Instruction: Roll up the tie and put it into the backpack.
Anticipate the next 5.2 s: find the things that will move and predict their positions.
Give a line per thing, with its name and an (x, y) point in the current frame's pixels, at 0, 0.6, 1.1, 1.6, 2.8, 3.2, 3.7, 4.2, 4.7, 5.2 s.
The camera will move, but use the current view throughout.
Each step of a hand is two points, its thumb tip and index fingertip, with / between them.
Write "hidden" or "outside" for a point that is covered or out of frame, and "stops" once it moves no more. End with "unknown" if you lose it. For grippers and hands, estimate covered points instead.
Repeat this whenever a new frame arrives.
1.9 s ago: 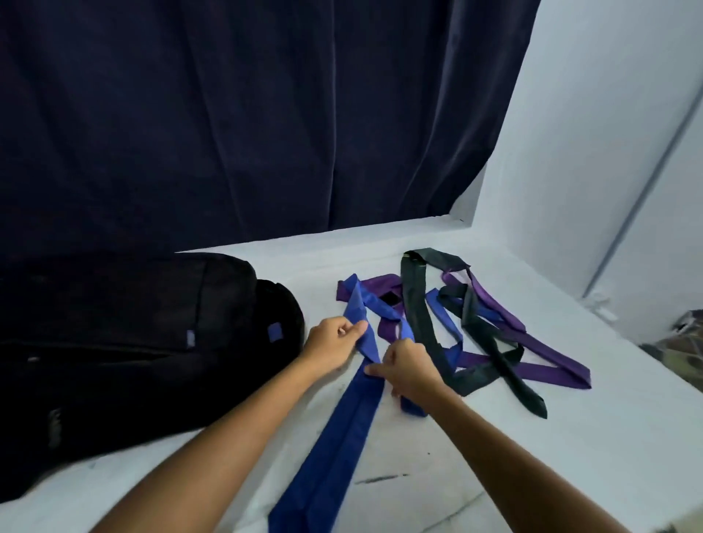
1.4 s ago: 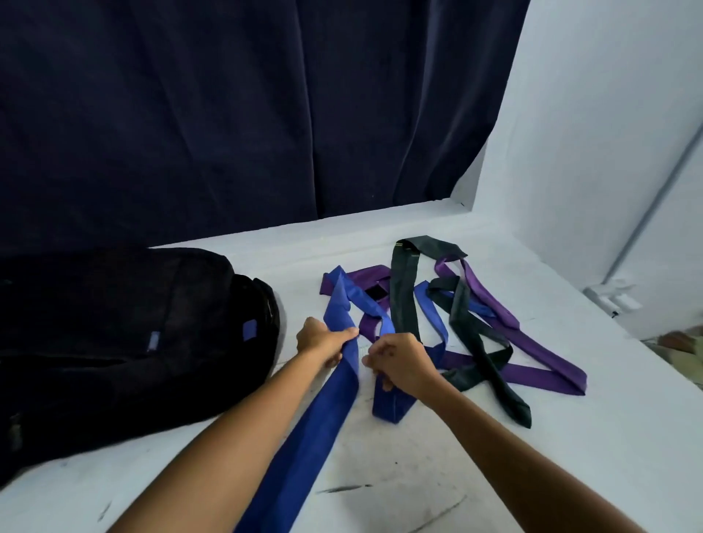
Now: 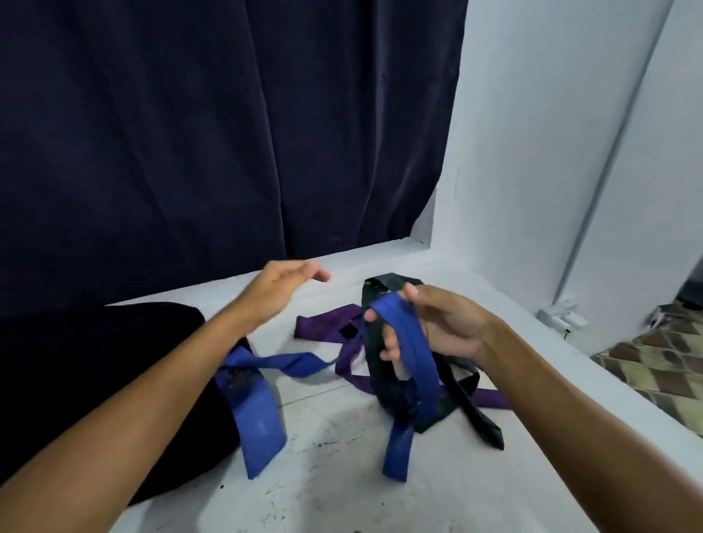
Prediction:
blue necktie: (401, 319) (374, 303) (361, 299) (368, 201) (291, 324) (384, 317) (374, 346) (368, 341) (343, 349) (371, 340)
left hand: (317, 266)/(328, 285) (303, 243)/(316, 293) (280, 210)/(296, 245) (316, 147)/(341, 202) (294, 292)/(274, 301) (379, 339)/(382, 289) (389, 303)/(380, 321) (381, 338)/(383, 351) (350, 352)/(348, 367) (379, 352)/(366, 304)
right hand: (395, 292)/(363, 325) (449, 297)/(422, 331) (477, 235)/(426, 260) (443, 167)/(404, 215) (445, 252)/(422, 261) (423, 234)/(390, 226) (403, 248)/(384, 241) (393, 271)/(385, 268) (386, 273)/(379, 255) (404, 263)/(395, 250)

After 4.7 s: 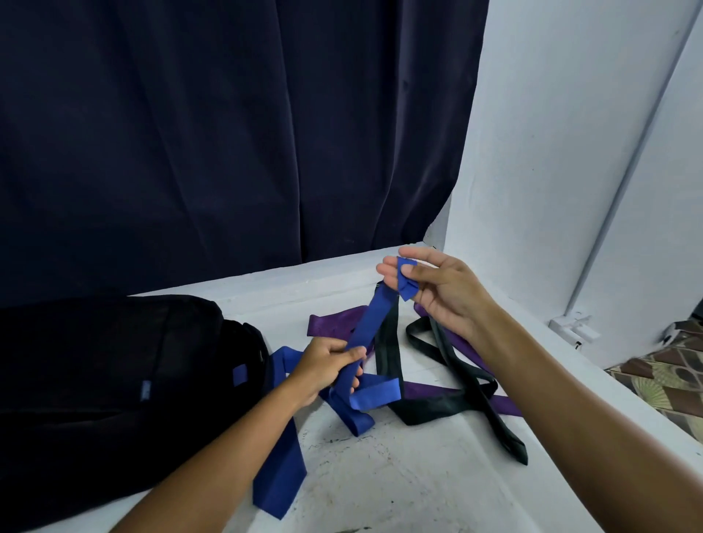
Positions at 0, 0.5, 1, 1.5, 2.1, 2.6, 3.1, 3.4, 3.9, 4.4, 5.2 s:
blue necktie: (358, 346) (388, 337) (365, 353) (313, 318) (386, 311) (385, 309) (391, 321) (376, 312) (356, 293) (382, 241) (380, 314)
left hand: (362, 350)/(360, 365) (394, 350)/(382, 303) (379, 307)/(389, 295) (338, 212)/(350, 228) (364, 281)/(379, 280) (396, 309)/(399, 317) (381, 305)/(385, 280) (358, 271)/(356, 268) (346, 296)/(352, 314) (395, 261)/(398, 270) (345, 245)/(354, 266)
right hand: (402, 274)/(396, 256) (419, 265)/(410, 252) (422, 263)/(404, 272) (409, 269)/(377, 279) (421, 236)/(402, 225) (400, 258)/(406, 213) (410, 275)/(395, 230) (394, 259)/(364, 263) (434, 200)/(397, 203) (432, 158)/(394, 166) (407, 240)/(365, 252)

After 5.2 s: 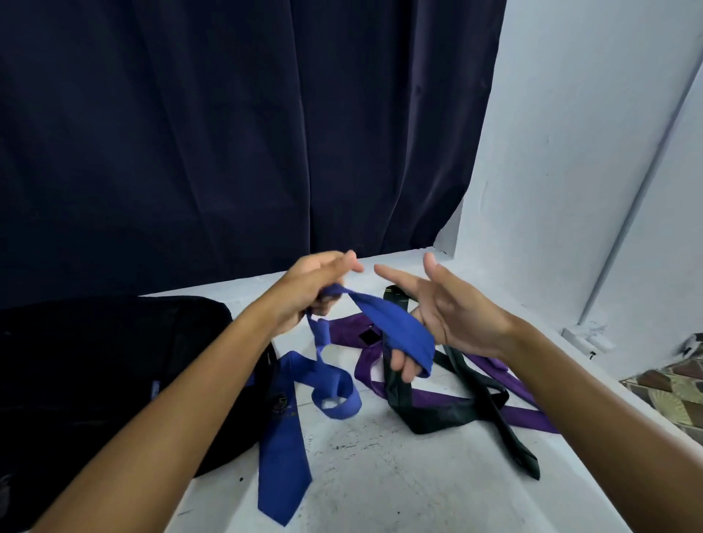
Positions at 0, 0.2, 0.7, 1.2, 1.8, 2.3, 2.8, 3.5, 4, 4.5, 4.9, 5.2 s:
blue necktie: (390, 321) (405, 286) (391, 261) (402, 227) (403, 275) (383, 348) (396, 349) (449, 268) (454, 185) (482, 196) (460, 195) (475, 194)
left hand: (356, 251)/(364, 272) (364, 302)/(365, 336) (368, 312)/(387, 329) (407, 272)/(386, 252) (391, 294)/(395, 315) (361, 320)/(367, 314) (354, 334)/(378, 373) (359, 422)/(349, 391) (383, 95)/(369, 120) (479, 239)/(475, 208) (412, 248)/(424, 274) (354, 223)/(349, 223)
right hand: (419, 247)/(375, 257) (442, 226)/(401, 228) (453, 173)/(420, 176) (449, 144)/(412, 150) (461, 175)/(431, 189) (412, 288)/(392, 269) (449, 309)/(412, 298) (552, 191)/(517, 199) (568, 147)/(526, 158) (549, 82)/(497, 111) (597, 54)/(528, 90) (541, 97)/(482, 131)

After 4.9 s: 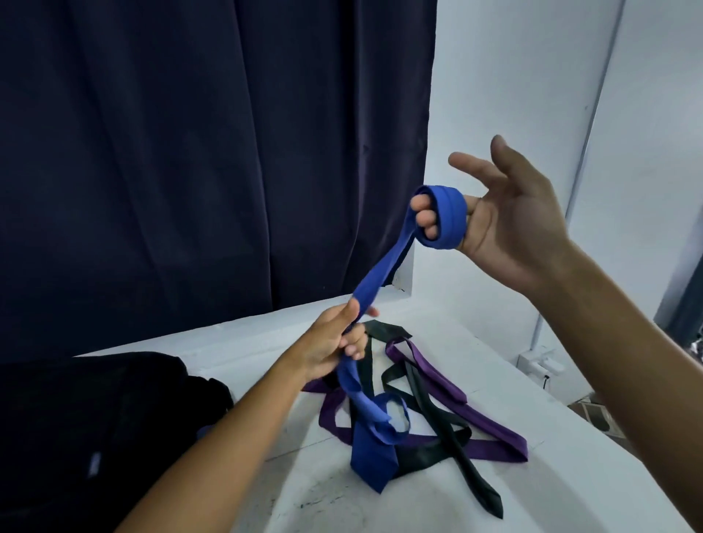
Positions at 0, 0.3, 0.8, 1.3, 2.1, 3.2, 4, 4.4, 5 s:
blue necktie: (401, 247) (412, 248) (397, 263) (390, 286) (374, 352) (393, 273) (379, 270) (376, 262) (357, 265)
left hand: (363, 295)/(378, 317) (310, 272)/(305, 272) (408, 288)/(399, 290) (387, 326)/(389, 335) (348, 325)/(353, 323) (290, 464)/(298, 429) (390, 308)/(370, 266) (375, 295)/(355, 279) (349, 328)/(334, 304)
right hand: (488, 143)/(446, 163) (453, 172)/(414, 194) (443, 180)/(389, 208) (438, 196)/(412, 215) (389, 272)/(351, 290) (460, 200)/(426, 211) (409, 193)/(368, 219) (422, 172)/(376, 202) (394, 189)/(373, 198)

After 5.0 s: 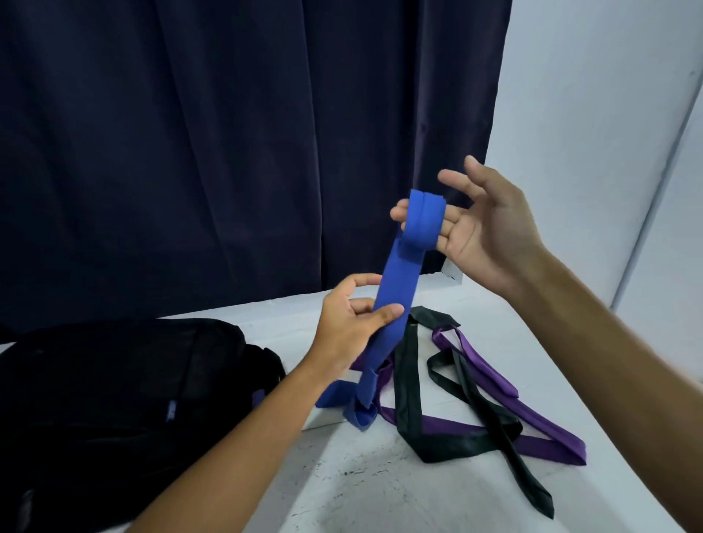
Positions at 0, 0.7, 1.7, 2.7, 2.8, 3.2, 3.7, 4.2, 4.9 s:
blue necktie: (412, 244) (396, 334) (418, 275) (381, 324) (395, 326) (409, 334) (412, 300) (416, 286) (392, 323)
left hand: (400, 307)/(385, 283) (368, 297)/(366, 301) (379, 297)/(372, 288) (367, 284)/(379, 274) (364, 274)/(377, 279) (369, 276)/(371, 322) (394, 337)/(390, 286) (416, 335)/(394, 295) (381, 297)/(367, 281)
right hand: (457, 164)/(432, 176) (396, 260)/(365, 264) (467, 187)/(408, 215) (428, 242)/(398, 245) (424, 260)/(385, 261) (423, 270)/(378, 285) (430, 237)/(412, 263) (423, 238)/(431, 244) (415, 312)/(414, 256)

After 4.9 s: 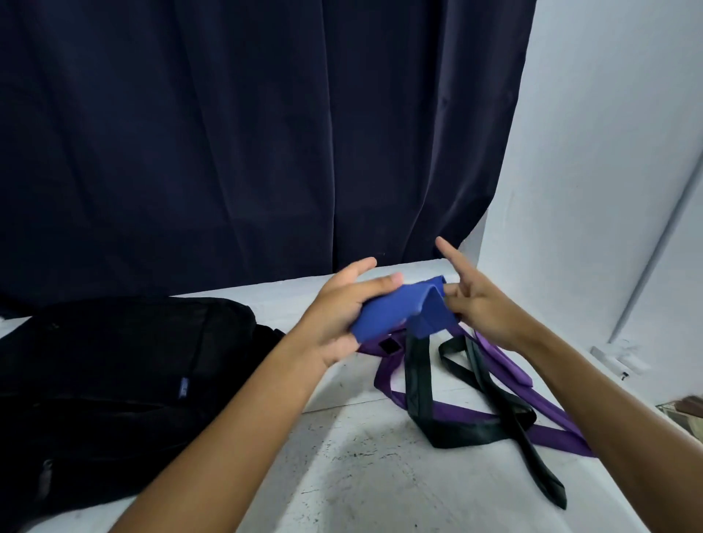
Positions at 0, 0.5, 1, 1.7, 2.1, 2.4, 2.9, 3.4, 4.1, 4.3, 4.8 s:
blue necktie: (409, 308) (421, 326) (411, 319) (383, 329) (398, 349) (393, 359) (390, 362) (381, 352) (387, 373) stops
left hand: (399, 280)/(384, 263) (365, 261)/(378, 283) (417, 295)/(408, 292) (411, 326)/(371, 292) (392, 330)/(383, 295) (397, 332)/(384, 315) (370, 320)/(372, 326) (350, 310)/(358, 330) (376, 370)/(380, 332) (373, 370)/(376, 336) (390, 372)/(380, 335)
right hand: (434, 297)/(434, 239) (420, 310)/(422, 254) (444, 255)/(427, 268) (415, 276)/(374, 307) (416, 280)/(401, 288) (401, 292)/(371, 330) (410, 284)/(406, 286) (416, 292)/(420, 279) (406, 299)/(388, 316) (403, 298)/(385, 313) (424, 291)/(394, 324)

